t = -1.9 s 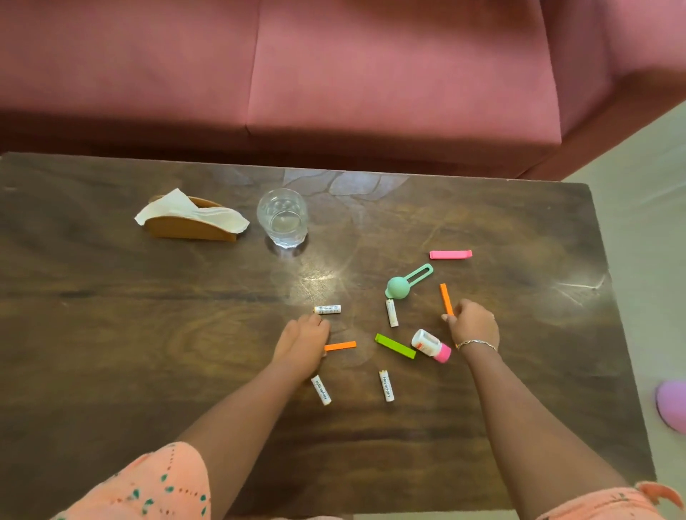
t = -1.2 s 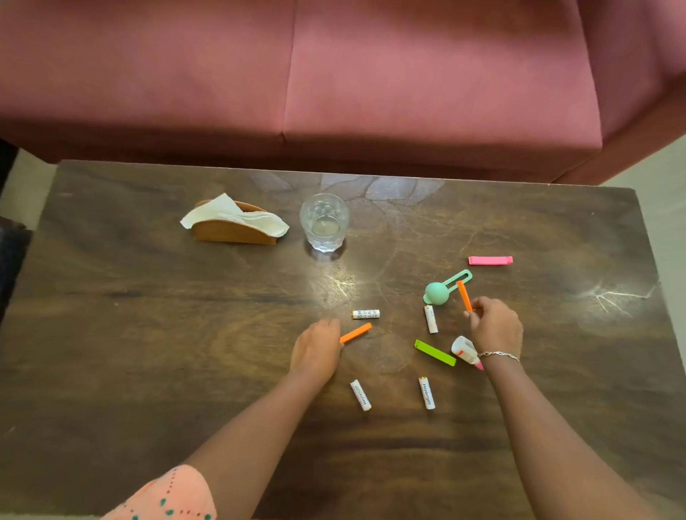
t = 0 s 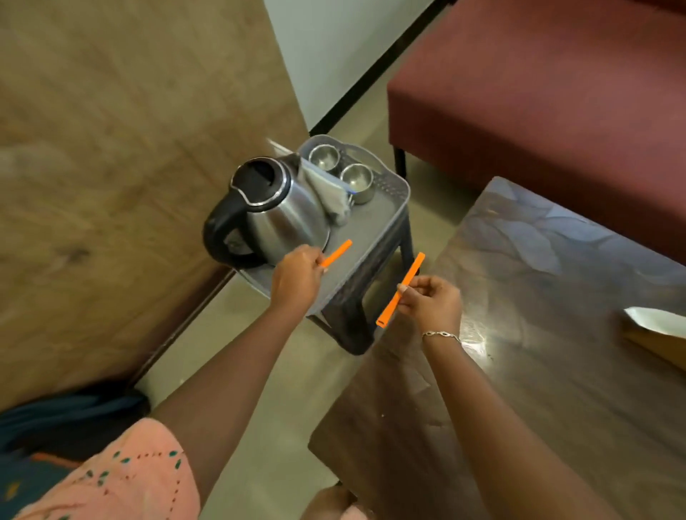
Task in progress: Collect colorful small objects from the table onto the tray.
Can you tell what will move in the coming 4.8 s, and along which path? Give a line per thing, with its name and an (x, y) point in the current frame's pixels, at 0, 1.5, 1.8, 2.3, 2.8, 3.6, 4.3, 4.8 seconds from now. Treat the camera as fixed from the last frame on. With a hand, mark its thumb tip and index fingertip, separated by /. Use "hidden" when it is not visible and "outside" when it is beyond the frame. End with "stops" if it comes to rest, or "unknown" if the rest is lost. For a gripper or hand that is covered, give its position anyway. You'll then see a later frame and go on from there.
orange bag clip: (330, 258) (309, 269) (309, 272) (316, 269) (317, 266) (311, 273) stops
orange bag clip: (401, 291) (315, 269) (312, 280) (320, 274) (320, 267) (313, 277) stops
left hand: (321, 268)/(320, 268) (302, 277)/(298, 286) (297, 278)/(302, 286) (297, 287)/(301, 277) (295, 303)/(295, 292) (409, 329)/(388, 291) outside outside
right hand: (400, 289)/(407, 288) (325, 261)/(331, 251) (326, 254)/(330, 254) (336, 255)/(328, 256) (335, 257)/(326, 255) (434, 310)/(434, 275) outside outside

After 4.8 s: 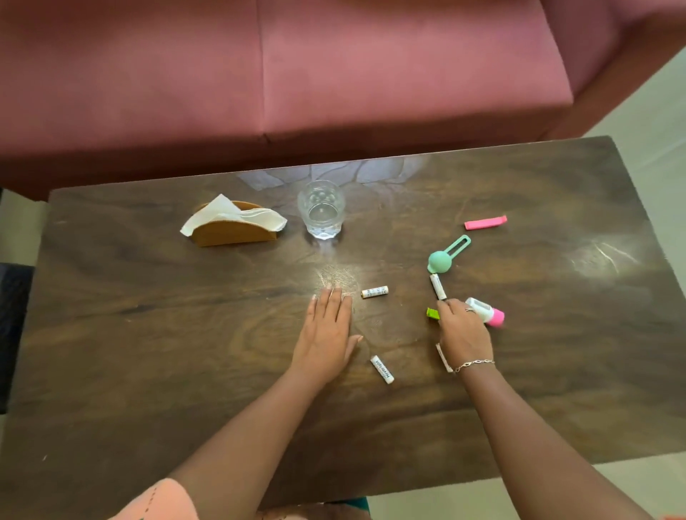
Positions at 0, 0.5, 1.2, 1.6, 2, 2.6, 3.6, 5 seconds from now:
pink bag clip: (486, 223) (486, 223) (488, 223) (486, 220) (437, 237) (247, 292) outside hidden
lime green bag clip: (438, 315) (439, 317) (436, 315) (436, 315) (436, 315) (332, 309) outside outside
left hand: (362, 328)/(348, 288) (413, 291)/(410, 256) (481, 223)/(476, 214) (476, 216)/(473, 214) (425, 238)/(419, 237) (237, 299)/(237, 295) outside outside
right hand: (448, 322)/(442, 314) (451, 332)/(450, 331) (442, 333)/(449, 336) (441, 329)/(445, 336) (449, 327)/(444, 331) (346, 333)/(338, 321) (14, 355)/outside outside

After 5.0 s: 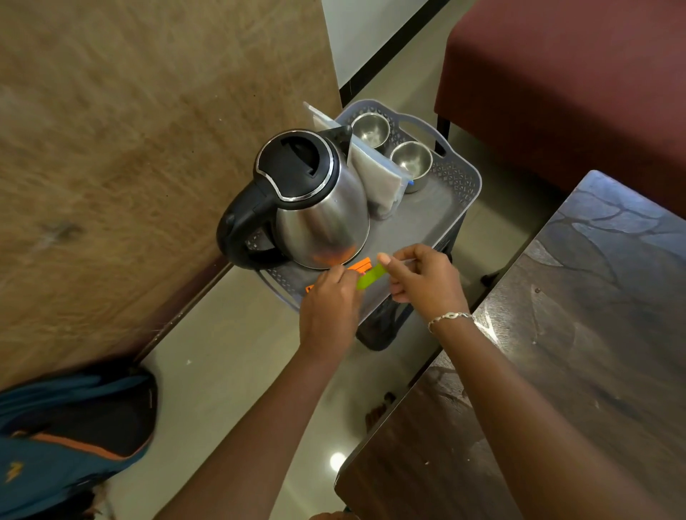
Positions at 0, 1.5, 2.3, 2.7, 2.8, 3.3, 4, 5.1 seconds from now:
lime green bag clip: (370, 278) (358, 290) (355, 298) stops
white battery: outside outside outside outside outside outside outside (513, 337)
white battery: outside outside outside outside outside outside outside (618, 389)
left hand: (357, 287)/(354, 279) (356, 295)/(333, 278) (647, 481)/(623, 402) outside outside outside outside (489, 338)/(491, 334)
right hand: (379, 257)/(391, 265) (409, 318)/(418, 307) (685, 495)/outside outside outside outside outside (608, 387)/(599, 370)

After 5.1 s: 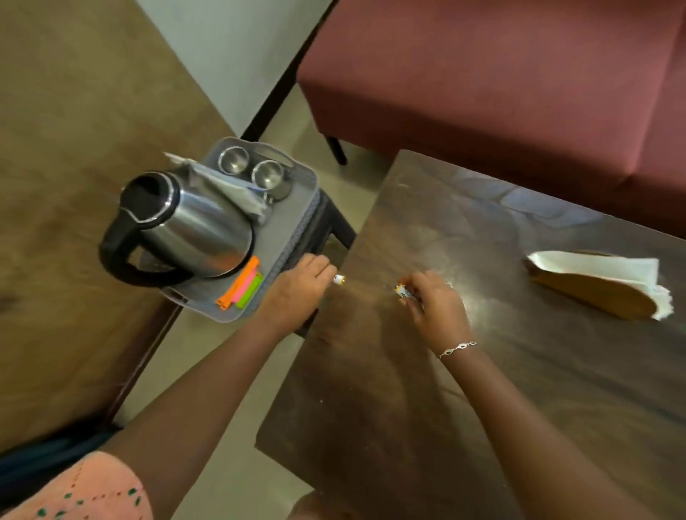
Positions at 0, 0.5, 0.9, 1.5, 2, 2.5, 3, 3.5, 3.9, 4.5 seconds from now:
white battery: (334, 279) (271, 262) (270, 269) (264, 275) stops
white battery: (407, 294) (294, 237) (277, 230) (259, 249) (265, 270) hidden hidden hidden hidden hidden
left hand: (311, 283)/(318, 280) (258, 256)/(266, 252) (259, 261)/(266, 258) (249, 274)/(262, 260) (250, 278)/(249, 266) (259, 274)/(252, 259) (425, 337)/(405, 291) (647, 426)/(642, 367) (659, 442)/(653, 427) outside
right hand: (402, 295)/(396, 285) (295, 239)/(290, 225) (277, 233)/(274, 223) (261, 249)/(261, 241) (266, 250)/(267, 249) (291, 246)/(278, 222) (442, 326)/(449, 287) (676, 422)/outside outside outside

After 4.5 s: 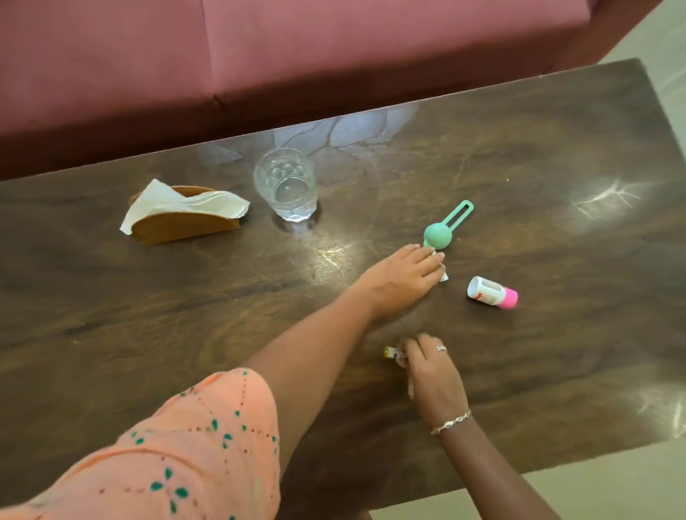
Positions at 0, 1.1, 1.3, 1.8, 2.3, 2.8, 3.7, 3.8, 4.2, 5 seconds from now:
white battery: (398, 354) (266, 342) (152, 356) outside outside outside outside outside outside outside
white battery: (441, 271) (197, 340) (64, 375) outside outside outside outside stops
left hand: (420, 274)/(433, 268) (169, 351)/(184, 348) (28, 389)/(58, 377) outside outside outside outside outside outside outside
right hand: (411, 359)/(407, 354) (270, 351)/(258, 346) (153, 363)/(145, 360) outside outside outside outside outside outside outside

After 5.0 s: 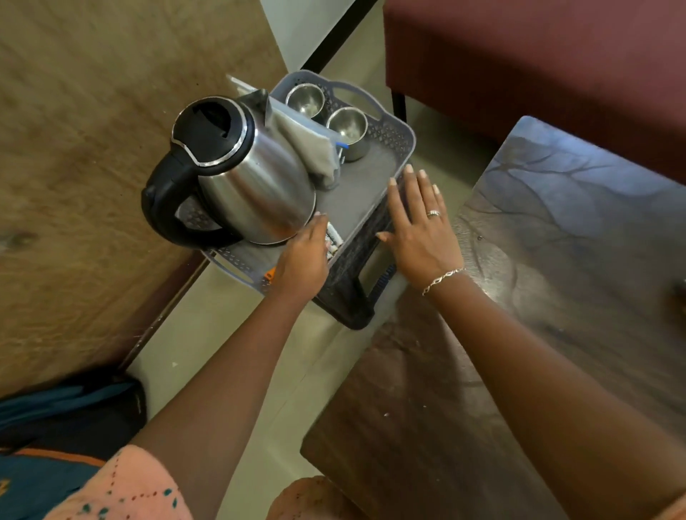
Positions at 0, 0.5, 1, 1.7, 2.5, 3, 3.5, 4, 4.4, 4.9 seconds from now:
mint green scoop: outside outside outside outside outside outside outside (549, 353) (338, 269) (307, 263)
small white bottle with pink cap: outside outside outside outside outside outside outside outside (396, 205) (332, 203)
left hand: (323, 244)/(324, 215) (593, 376)/(570, 311) outside outside outside outside outside (585, 380)/(574, 349) (356, 284)/(345, 253) (306, 281)/(306, 248)
right hand: (381, 229)/(394, 180) (605, 378)/(657, 328) outside outside outside outside outside (661, 374)/(664, 349) (403, 211)/(397, 187) (346, 207)/(336, 195)

